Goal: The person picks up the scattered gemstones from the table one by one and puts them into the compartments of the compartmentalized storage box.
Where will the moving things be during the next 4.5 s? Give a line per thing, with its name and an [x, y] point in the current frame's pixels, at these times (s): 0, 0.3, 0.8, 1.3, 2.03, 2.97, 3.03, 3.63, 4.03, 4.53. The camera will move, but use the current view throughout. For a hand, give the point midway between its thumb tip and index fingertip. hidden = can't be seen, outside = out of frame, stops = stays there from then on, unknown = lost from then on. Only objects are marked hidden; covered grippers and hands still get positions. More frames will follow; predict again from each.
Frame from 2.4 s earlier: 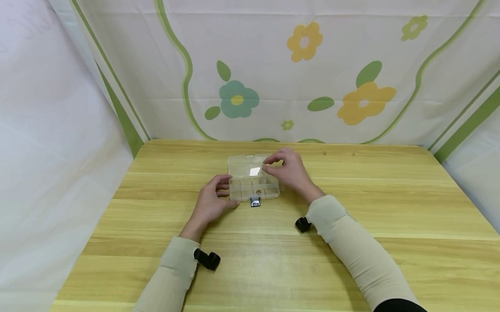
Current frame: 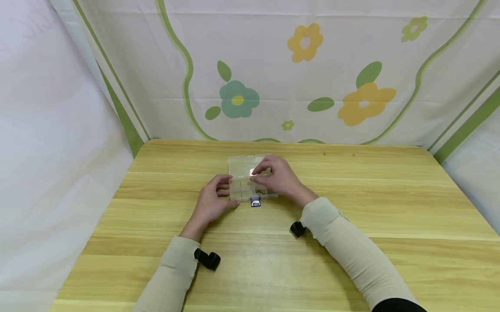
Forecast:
right hand: [251, 178] [259, 174] [272, 168] [283, 165] [290, 164] [300, 164] [302, 164] [312, 159] [318, 157] [324, 155]

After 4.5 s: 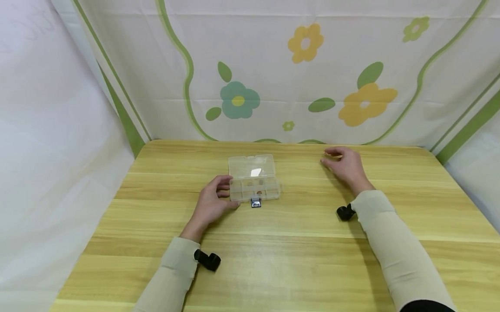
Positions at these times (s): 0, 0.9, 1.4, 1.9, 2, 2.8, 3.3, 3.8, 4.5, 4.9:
small brownish gemstone: hidden [323, 156] [320, 158] [310, 158] [308, 158] [297, 160] [291, 162] [283, 165] [268, 173] [261, 180]
right hand: [325, 156] [326, 155] [323, 156] [314, 156] [312, 156] [299, 159] [292, 161] [285, 165] [269, 175] [262, 183]

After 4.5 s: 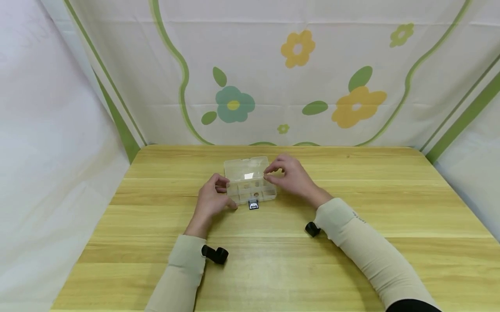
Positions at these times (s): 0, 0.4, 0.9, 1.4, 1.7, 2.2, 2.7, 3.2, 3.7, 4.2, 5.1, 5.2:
small brownish gemstone: [264, 175] [257, 182] [250, 190] [248, 191] [249, 195] stops
right hand: [265, 177] [258, 185] [251, 192] [248, 193] [250, 191] [260, 184] [275, 176] [290, 169] [302, 166] [313, 162] [332, 155] unknown

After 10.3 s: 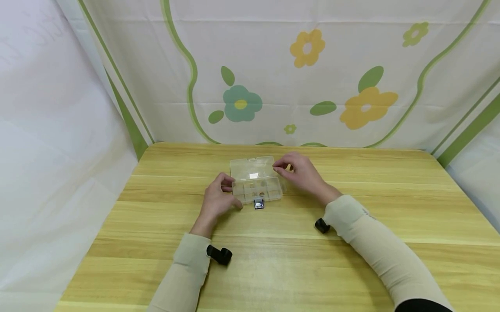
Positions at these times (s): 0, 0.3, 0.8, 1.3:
small amber gemstone: [273, 167] [263, 174] [251, 183] hidden
right hand: [275, 169] [265, 176] [253, 186] unknown

